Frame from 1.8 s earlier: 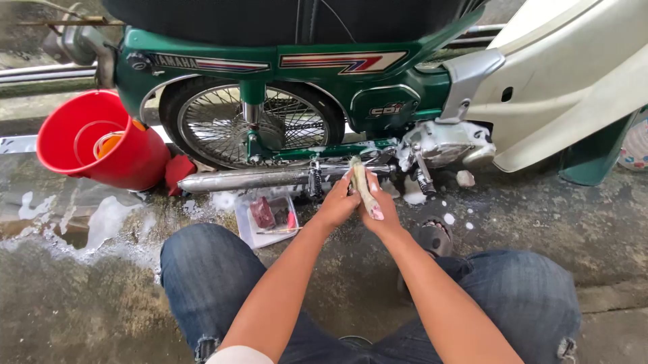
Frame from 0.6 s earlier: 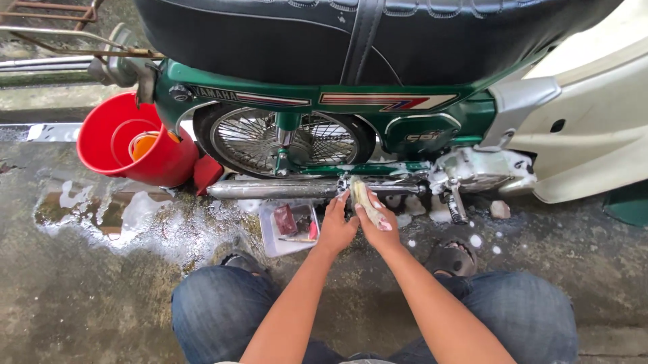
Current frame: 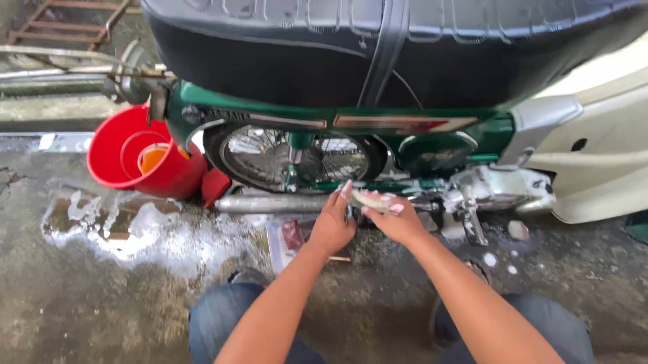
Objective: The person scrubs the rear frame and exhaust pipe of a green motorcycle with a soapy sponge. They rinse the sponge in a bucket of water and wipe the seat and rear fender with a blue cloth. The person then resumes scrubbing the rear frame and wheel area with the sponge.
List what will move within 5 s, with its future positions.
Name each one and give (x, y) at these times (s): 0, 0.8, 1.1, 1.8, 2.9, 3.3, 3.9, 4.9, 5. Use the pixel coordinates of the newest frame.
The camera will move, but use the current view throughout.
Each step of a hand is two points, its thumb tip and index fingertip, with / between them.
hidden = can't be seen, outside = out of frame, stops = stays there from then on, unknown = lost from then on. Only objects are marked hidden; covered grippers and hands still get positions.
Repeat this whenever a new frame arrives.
cream-handled paintbrush: (371, 201) (366, 201) (390, 202) (382, 208) (407, 214) (405, 210) (380, 215) (394, 212) (401, 212)
left hand: (351, 218)/(351, 179) (348, 201)/(354, 190) (360, 215)/(336, 194) (360, 213)/(344, 213) (361, 201)/(341, 203) (358, 198)/(344, 204) stops
right hand: (361, 210)/(363, 193) (346, 201)/(361, 195) (375, 196)/(383, 191) (374, 182)/(389, 185) (394, 211)/(404, 203) (394, 210)/(406, 204) (367, 214)/(373, 203) (384, 215)/(394, 210) (390, 214)/(402, 211)

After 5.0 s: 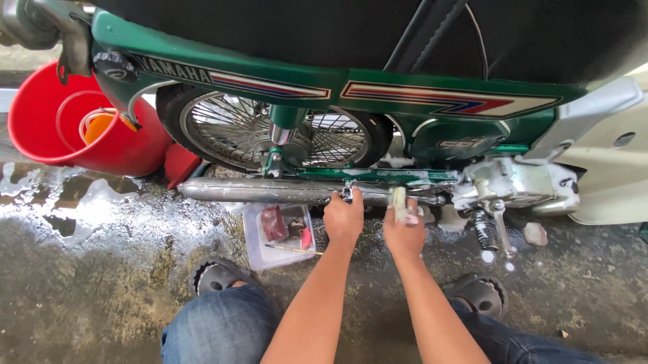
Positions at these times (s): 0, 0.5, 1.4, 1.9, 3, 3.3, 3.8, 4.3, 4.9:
cream-handled paintbrush: (401, 205) (399, 203) (388, 208) (397, 205) (391, 203) (411, 206) (407, 207) (387, 209) (402, 208)
right hand: (389, 207)/(402, 203) (388, 203)/(397, 200) (373, 209)/(381, 200) (381, 211)/(394, 205) (378, 211)/(389, 208) (390, 202)/(410, 216) (393, 214)/(408, 207) (373, 213)/(386, 201) (385, 212)/(404, 209)

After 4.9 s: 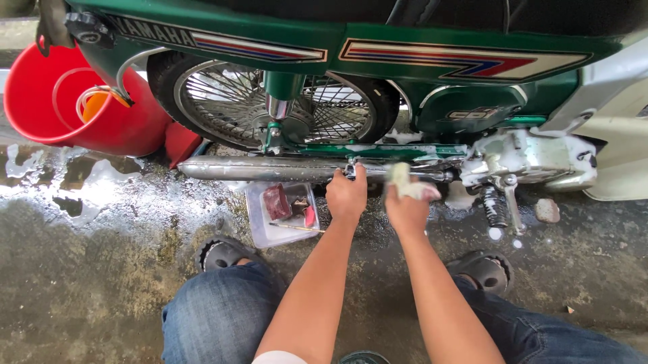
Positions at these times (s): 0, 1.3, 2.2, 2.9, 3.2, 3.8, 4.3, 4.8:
cream-handled paintbrush: (406, 183) (415, 187) (409, 188) (412, 191) (395, 191) (405, 190) (390, 193) (391, 189)
right hand: (389, 187)/(409, 184) (395, 183)/(415, 178) (394, 192)/(407, 187) (392, 183)/(406, 209) (379, 197)/(389, 194) (392, 190)/(411, 170) (380, 193)/(382, 172) (383, 190)/(385, 181)

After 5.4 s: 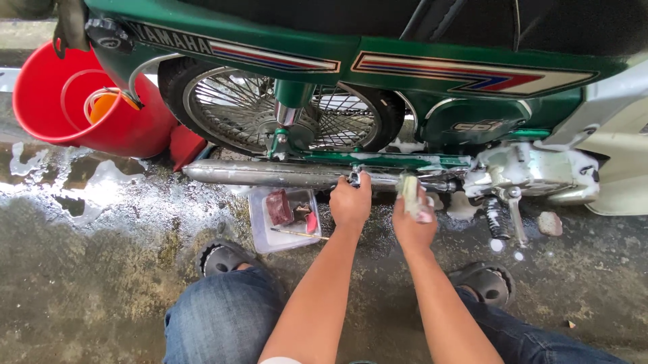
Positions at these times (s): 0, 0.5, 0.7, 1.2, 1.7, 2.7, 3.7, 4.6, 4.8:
cream-handled paintbrush: (412, 197) (403, 198) (401, 197) (415, 195) (411, 198) (395, 201) (420, 202) (412, 204) (404, 201)
right hand: (398, 196)/(414, 180) (395, 200)/(403, 187) (385, 198)/(395, 195) (396, 195)/(412, 194) (397, 196)/(415, 192) (380, 199)/(386, 182) (397, 189)/(414, 199) (388, 186)/(398, 216) (383, 200)/(393, 195)

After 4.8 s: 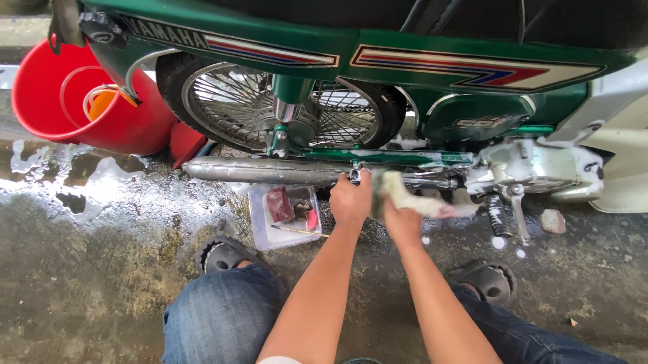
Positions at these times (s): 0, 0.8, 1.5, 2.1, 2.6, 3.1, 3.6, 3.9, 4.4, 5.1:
cream-handled paintbrush: (404, 197) (406, 197) (410, 196) (416, 195) (427, 198) (419, 200) (406, 200) (422, 200) (418, 203) (419, 195)
right hand: (383, 197)/(393, 191) (383, 198)/(394, 191) (387, 195)/(398, 194) (391, 195)/(403, 196) (401, 196)/(415, 195) (394, 194)/(403, 195) (380, 193)/(394, 200) (396, 195)/(407, 198) (389, 188)/(400, 209) (395, 195)/(406, 196)

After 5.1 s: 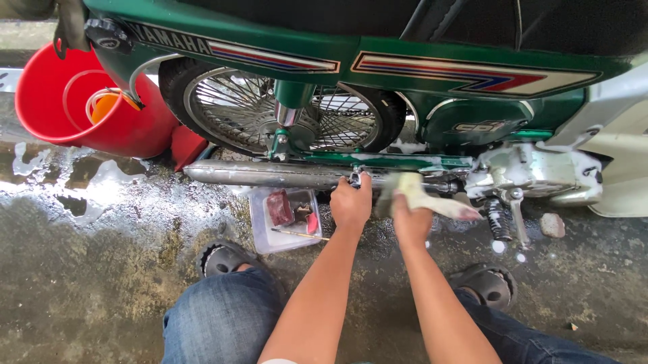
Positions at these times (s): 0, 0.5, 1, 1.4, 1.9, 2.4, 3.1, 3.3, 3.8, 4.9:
cream-handled paintbrush: (420, 198) (428, 200) (431, 201) (428, 201) (423, 201) (406, 200) (425, 203) (402, 200) (411, 196) (412, 199)
right hand: (397, 198)/(407, 199) (402, 196)/(413, 195) (404, 197)/(416, 196) (398, 196)/(410, 194) (396, 198)/(408, 197) (380, 197)/(393, 200) (401, 198)/(411, 199) (382, 196)/(388, 209) (387, 197)/(399, 194) (387, 196)/(395, 192)

